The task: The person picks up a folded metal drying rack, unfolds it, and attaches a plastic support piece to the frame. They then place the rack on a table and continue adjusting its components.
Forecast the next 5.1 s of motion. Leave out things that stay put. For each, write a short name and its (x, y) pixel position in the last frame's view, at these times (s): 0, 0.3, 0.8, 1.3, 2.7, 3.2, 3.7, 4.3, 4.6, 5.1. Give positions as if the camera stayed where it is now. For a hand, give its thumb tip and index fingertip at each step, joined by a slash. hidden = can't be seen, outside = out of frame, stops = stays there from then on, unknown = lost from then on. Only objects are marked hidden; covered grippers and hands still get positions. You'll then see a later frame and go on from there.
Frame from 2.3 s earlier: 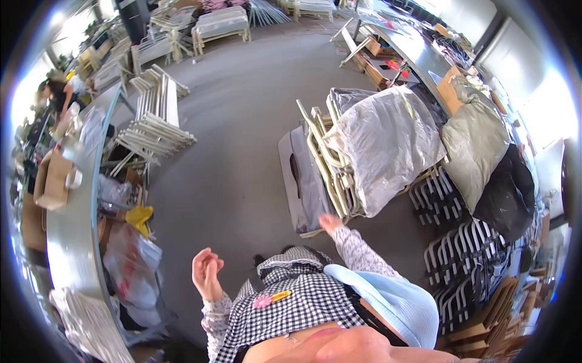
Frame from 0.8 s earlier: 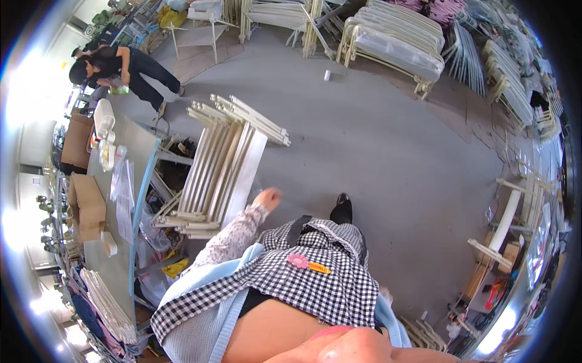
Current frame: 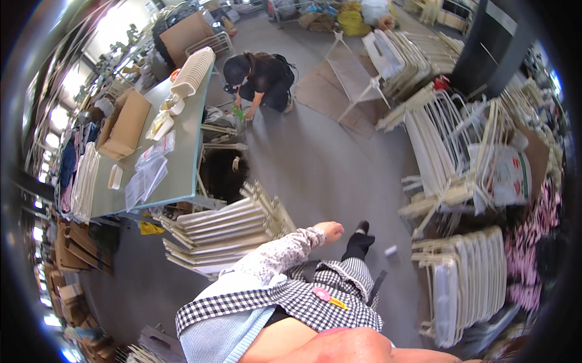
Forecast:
cream folded metal rack: (211, 44) (211, 44) (211, 44) (211, 44) (211, 44) (211, 44) (211, 44) (211, 44) (213, 48) (214, 62)
left hand: (335, 236)/(337, 233) (306, 202)/(304, 203) (292, 148)/(291, 151) (298, 88)/(297, 92) (240, 62)/(241, 65) (223, 61)/(224, 63) (203, 50)/(204, 52) (212, 37)/(212, 39) stops
right hand: (357, 321)/(356, 325) (397, 240)/(396, 247) (406, 108)/(406, 109) (381, 120)/(382, 123) (291, 38)/(293, 39) (243, 25)/(244, 27) (238, 26)/(239, 27) (233, 33)/(235, 33) (228, 39)/(230, 40) (223, 44)/(225, 46)

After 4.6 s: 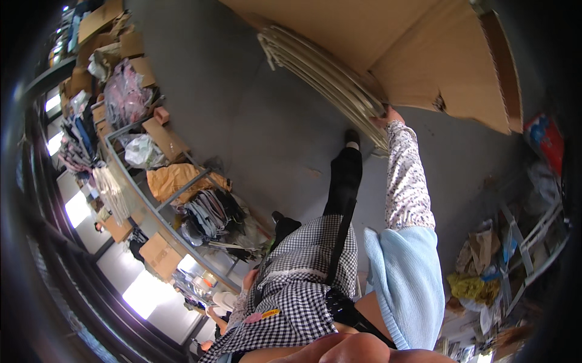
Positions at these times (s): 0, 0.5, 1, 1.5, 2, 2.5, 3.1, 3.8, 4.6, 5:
cream folded metal rack: (323, 80) (299, 121) (297, 134) (295, 139) (296, 140) (298, 138) (289, 121) (334, 81) (294, 93) hidden
left hand: (259, 274)/(259, 269) (262, 266)/(263, 261) (261, 239)/(263, 238) (254, 241)/(257, 239) (259, 228)/(261, 227) (261, 223)/(263, 222) (266, 222)/(272, 220) (281, 221)/(283, 220) (360, 259)/(364, 256) (388, 258)/(393, 251)
right hand: (372, 121)/(386, 104) (327, 165)/(335, 154) (316, 173)/(322, 164) (306, 178)/(313, 170) (309, 178)/(314, 169) (310, 174)/(315, 168) (347, 145)/(353, 139) (398, 96)/(405, 91) (280, 115)/(283, 108) (302, 199)/(304, 195)

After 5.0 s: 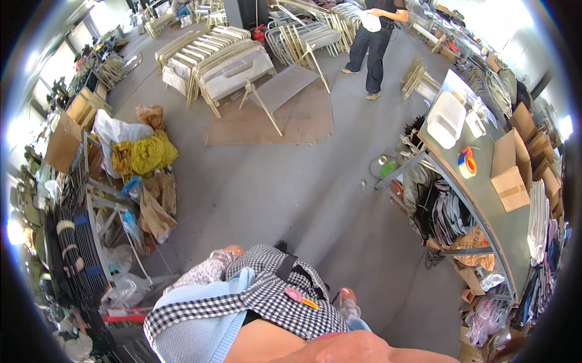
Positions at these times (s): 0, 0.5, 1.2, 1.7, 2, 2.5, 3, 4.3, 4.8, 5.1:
cream folding rack with plastic hinges: (305, 11) (305, 11) (305, 11) (305, 11) (305, 11) (305, 11) (305, 11) (287, 11) outside outside
left hand: (242, 252)/(241, 253) (261, 206)/(259, 206) (292, 166)/(289, 171) (316, 87)/(315, 90) (320, 70)/(318, 73) (317, 47)/(316, 50) (298, 12)/(297, 13) (291, 7)/(285, 10) outside outside
right hand: (339, 293)/(337, 292) (314, 226)/(315, 226) (368, 125)/(366, 127) (385, 137)/(384, 142) (374, 118)/(374, 122) (366, 61)/(365, 63) (352, 47)/(352, 50) (339, 25)/(340, 28) (341, 17)/(341, 19) outside

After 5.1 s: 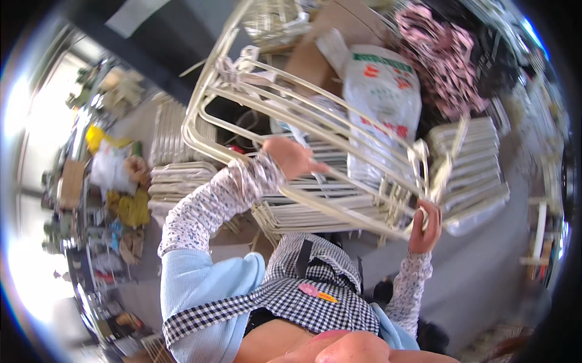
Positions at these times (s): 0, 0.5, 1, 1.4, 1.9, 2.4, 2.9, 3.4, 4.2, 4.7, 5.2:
cream folding rack with plastic hinges: (305, 141) (238, 197) (185, 294) (184, 328) (207, 348) outside outside outside outside stops
pale fabric tie strip: (235, 73) (218, 166) (186, 316) (185, 344) hidden hidden hidden (214, 362) outside outside (224, 362)
left hand: (325, 173)/(299, 159) (293, 274)/(286, 274) outside outside outside outside outside outside outside outside outside
right hand: (420, 210)/(422, 202) (262, 227)/(255, 219) (217, 300)/(211, 296) (200, 334)/(209, 335) (223, 356)/(221, 352) outside outside outside (194, 351)/(194, 352) outside (223, 360)/(228, 360)

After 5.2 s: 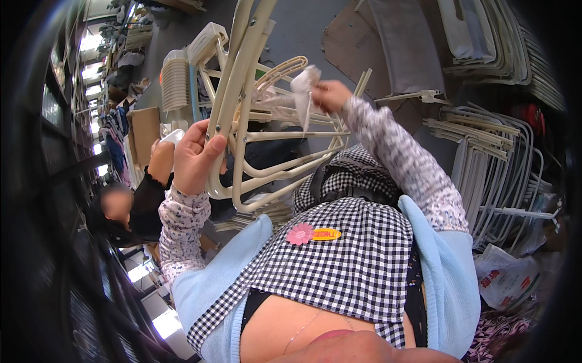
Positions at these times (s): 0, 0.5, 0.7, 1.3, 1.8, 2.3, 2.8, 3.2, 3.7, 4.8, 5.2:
cream folding rack with plastic hinges: (255, 118) (260, 122) (262, 119) (262, 120) (261, 117) (250, 111) (281, 96) (314, 78) (358, 86) (303, 110) (300, 110)
pale fabric tie strip: (300, 93) (313, 117) (317, 118) (304, 121) (344, 105) (287, 100) (322, 103) (338, 79) (381, 78) (333, 90) hidden
left hand: (222, 137)/(222, 122) (232, 157)/(230, 132) (237, 152)/(234, 129) (240, 141)/(239, 121) (243, 152)/(241, 127) (225, 141)/(225, 123) (261, 108)/(271, 102) (263, 121)/(271, 114) (262, 150)/(263, 142) (219, 112)/(223, 123) (236, 126)/(239, 129)
right hand: (306, 93)/(306, 98) (286, 75)/(273, 71) (284, 99)/(267, 97) (328, 136)/(320, 133) (318, 80)/(312, 77) (276, 120)/(275, 93) (278, 154)/(288, 125) (382, 92)/(376, 88) (455, 77)/(447, 80) (376, 83)/(375, 97) (321, 119)/(327, 129)

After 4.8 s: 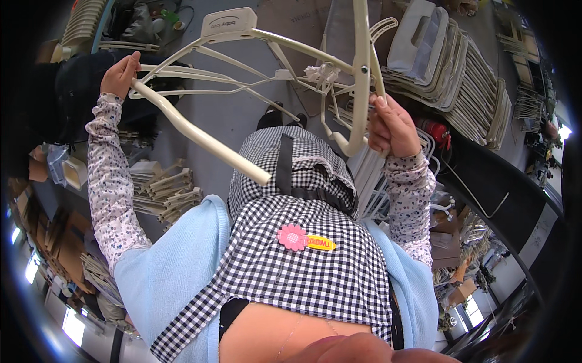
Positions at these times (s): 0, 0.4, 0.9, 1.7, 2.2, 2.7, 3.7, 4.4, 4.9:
cream folding rack with plastic hinges: (273, 82) (271, 82) (258, 78) (295, 69) (312, 51) (312, 67) (280, 72) (283, 107) (278, 104)
pale fabric tie strip: (321, 74) hidden hidden (318, 74) (323, 68) (327, 84) (313, 93) (313, 103) (313, 98)
left hand: (137, 53)/(134, 71) (156, 77)/(155, 83) (283, 140)/(289, 142) (277, 107)/(271, 116) (281, 88)/(270, 97) (269, 109)/(263, 113) (228, 128)/(225, 134) (196, 145)/(197, 146) (196, 145)/(196, 148)
right hand: (381, 96)/(370, 105) (327, 112)/(319, 121) (324, 117)/(314, 122) (409, 116)/(385, 113) (416, 123)/(389, 108) (402, 142)/(376, 122) (347, 231)/(349, 223) (327, 228)/(337, 218) (324, 223)/(334, 212)

